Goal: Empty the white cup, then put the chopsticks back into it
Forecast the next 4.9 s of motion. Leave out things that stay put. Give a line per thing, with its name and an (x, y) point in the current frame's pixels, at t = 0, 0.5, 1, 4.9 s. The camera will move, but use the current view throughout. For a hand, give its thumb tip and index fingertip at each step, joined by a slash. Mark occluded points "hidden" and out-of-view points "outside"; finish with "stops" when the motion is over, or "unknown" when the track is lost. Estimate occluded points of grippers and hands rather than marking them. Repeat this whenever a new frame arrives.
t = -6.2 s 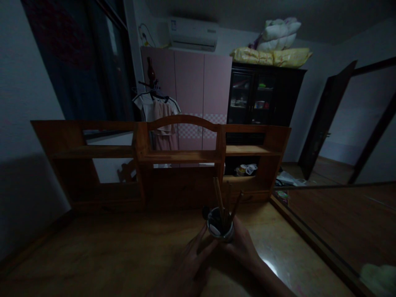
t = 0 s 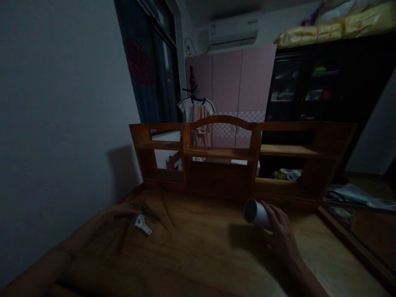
white cup: (258, 214) (252, 210) (187, 197) (172, 196)
right hand: (263, 224)/(265, 205) (245, 219)/(254, 206) (181, 204)/(190, 192) (259, 227)/(262, 237)

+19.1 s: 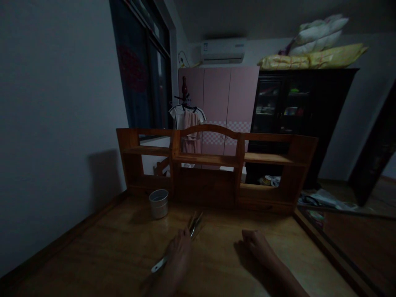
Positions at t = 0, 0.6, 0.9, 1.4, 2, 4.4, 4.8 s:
white cup: (159, 204) (159, 204) (159, 204) (159, 204) (219, 206) (234, 215) (234, 215)
bunch of chopsticks and spoons: (188, 236) (194, 240) (194, 242) (191, 247) stops
white ceramic spoon: (160, 264) (179, 270) (189, 274) (189, 264) stops
left hand: (182, 245)/(191, 232) (201, 253)/(194, 234) (199, 249)/(192, 230) (161, 205)/(140, 197) (225, 222)/(221, 204) (194, 222)/(193, 223) (199, 249)/(185, 249)

